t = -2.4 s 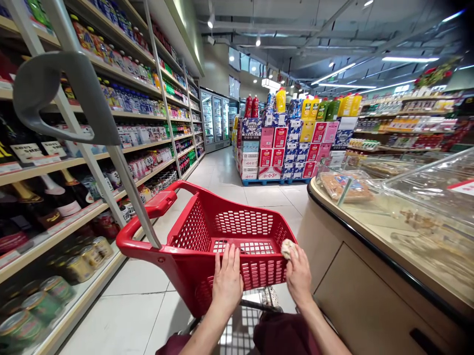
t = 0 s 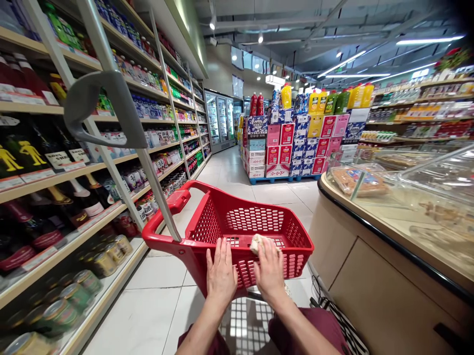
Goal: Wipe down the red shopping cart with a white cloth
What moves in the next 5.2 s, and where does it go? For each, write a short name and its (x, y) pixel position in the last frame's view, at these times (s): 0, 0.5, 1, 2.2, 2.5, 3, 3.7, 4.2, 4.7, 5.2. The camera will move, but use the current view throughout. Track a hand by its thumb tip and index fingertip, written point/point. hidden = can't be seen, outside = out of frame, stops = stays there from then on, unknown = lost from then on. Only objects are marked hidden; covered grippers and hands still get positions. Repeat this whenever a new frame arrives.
white cloth: (257, 244) (228, 245) (208, 244) (253, 246) (295, 246) (289, 247) (289, 249) (296, 255) (266, 274) (248, 277)
left hand: (233, 265)/(230, 242) (215, 268)/(212, 244) (194, 264)/(189, 241) (232, 269)/(231, 245) (246, 271)/(246, 247) (257, 272)/(260, 250) (254, 274)/(255, 252) (256, 276)/(255, 253) (250, 283)/(252, 261) (233, 289)/(232, 265)
right hand: (259, 260)/(260, 243) (232, 266)/(232, 247) (215, 265)/(212, 245) (261, 264)/(261, 246) (290, 263)/(295, 246) (288, 269)/(292, 249) (295, 255)/(289, 244) (299, 270)/(296, 261) (272, 275)/(266, 272) (252, 280)/(247, 275)

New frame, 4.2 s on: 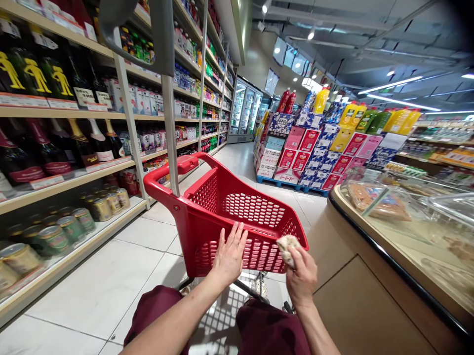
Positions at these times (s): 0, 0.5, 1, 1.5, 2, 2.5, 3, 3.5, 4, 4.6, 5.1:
white cloth: (288, 248) (251, 256) (233, 252) (213, 224) (194, 233) (172, 239) (156, 176) (144, 110) (155, 143) (158, 157) (156, 197)
left hand: (242, 254)/(247, 233) (234, 259)/(242, 238) (215, 258)/(221, 236) (189, 251)/(194, 228) (167, 251)/(172, 225) (150, 243)/(151, 217) (144, 214)/(146, 186) (137, 191)/(129, 159) (146, 195)/(144, 165) (147, 194)/(144, 170) (151, 210)/(147, 185)
right hand: (287, 263)/(286, 254) (257, 258)/(252, 254) (236, 256)/(232, 250) (213, 241)/(211, 235) (191, 239)/(189, 235) (169, 243)/(170, 243) (162, 190)/(154, 182) (161, 143)/(136, 118) (168, 166)/(144, 149) (173, 175)/(152, 163) (162, 208)/(157, 198)

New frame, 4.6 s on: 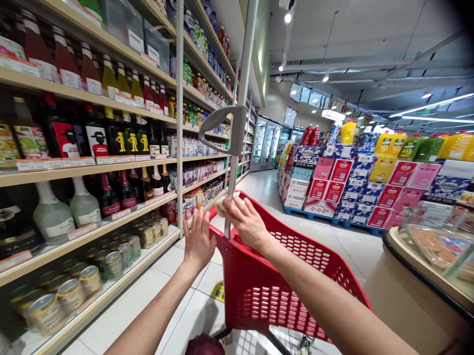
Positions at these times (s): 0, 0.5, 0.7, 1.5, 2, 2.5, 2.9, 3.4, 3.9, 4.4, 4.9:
white cloth: (223, 205) (218, 238) (257, 252) (288, 267) (339, 289) (351, 293) (345, 287) (315, 283) (322, 280) (330, 281) (320, 276)
left hand: (210, 234)/(209, 213) (210, 248)/(209, 226) (219, 257)/(220, 234) (264, 278)/(267, 254) (278, 289)/(282, 265) (282, 291)/(284, 264) stops
right hand: (233, 220)/(219, 210) (223, 248)/(218, 239) (258, 263)/(253, 249) (298, 286)/(291, 270) (337, 307)/(331, 288) (352, 311)/(347, 294) (348, 306)/(341, 289) (332, 304)/(321, 283) (333, 291)/(324, 275) (337, 302)/(327, 281) (331, 303)/(317, 276)

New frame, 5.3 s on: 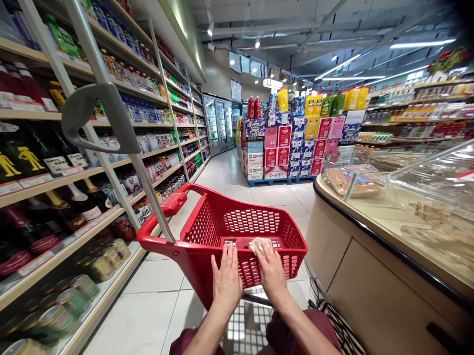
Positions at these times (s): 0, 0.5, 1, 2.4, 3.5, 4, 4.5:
white cloth: (259, 246) (264, 249) (275, 247) (232, 255) (183, 272) (178, 275) (185, 280)
left hand: (235, 272)/(236, 248) (228, 272)/(228, 248) (229, 273)/(227, 248) (209, 272)/(208, 247) (159, 300)/(158, 270) (184, 291)/(186, 276) (188, 293)/(189, 285)
right hand: (274, 263)/(261, 247) (271, 259)/(261, 246) (280, 257)/(277, 244) (243, 258)/(235, 246) (184, 292)/(171, 287) (190, 283)/(184, 267) (190, 308)/(180, 293)

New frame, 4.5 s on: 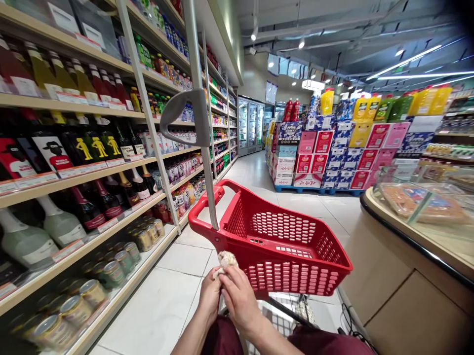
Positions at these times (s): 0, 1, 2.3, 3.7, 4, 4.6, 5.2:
white cloth: (225, 262) (220, 246) (318, 249) (305, 240) (307, 237) (256, 229) (241, 152)
red shopping cart: (268, 245) (268, 245) (269, 244) (266, 238) (268, 237) (274, 237) (274, 234)
left hand: (229, 274)/(227, 268) (213, 257)/(210, 251) (246, 255)/(250, 236) (266, 258)/(266, 239) (272, 256)/(270, 238) (227, 235)/(228, 223) (227, 241)/(232, 223)
right hand: (229, 288)/(222, 272) (227, 253)/(218, 246) (325, 267)/(312, 248) (319, 258)/(305, 242) (309, 250)/(296, 236) (265, 242)/(254, 228) (243, 182)/(231, 173)

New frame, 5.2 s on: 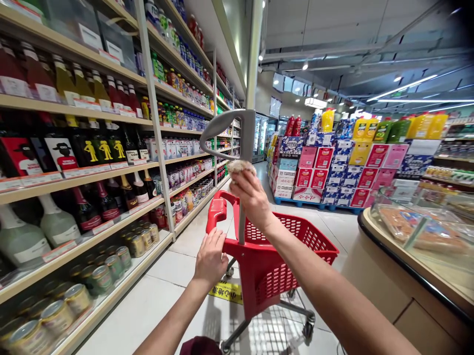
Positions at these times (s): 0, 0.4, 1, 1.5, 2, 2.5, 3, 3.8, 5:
white cloth: (240, 169) (254, 214) (291, 236) (279, 237) (272, 228) (251, 217) (234, 218) (266, 225) (263, 234)
red shopping cart: (268, 250) (270, 244) (267, 240) (268, 241) (271, 242) (269, 237) (266, 239) (271, 240) (276, 251)
left hand: (220, 254)/(227, 235) (240, 261)/(249, 241) (275, 247)/(273, 234) (257, 233)/(255, 222) (257, 239)/(262, 223) (247, 224)/(251, 221) (244, 225)/(244, 217) (274, 237)/(277, 226) (265, 241)/(267, 230)
right hand: (240, 197)/(229, 188) (261, 240)/(249, 233) (303, 246)/(290, 236) (288, 247)/(272, 233) (268, 247)/(267, 227) (299, 237)/(298, 222) (298, 248)/(294, 233) (323, 244)/(320, 227) (319, 253)/(310, 252)

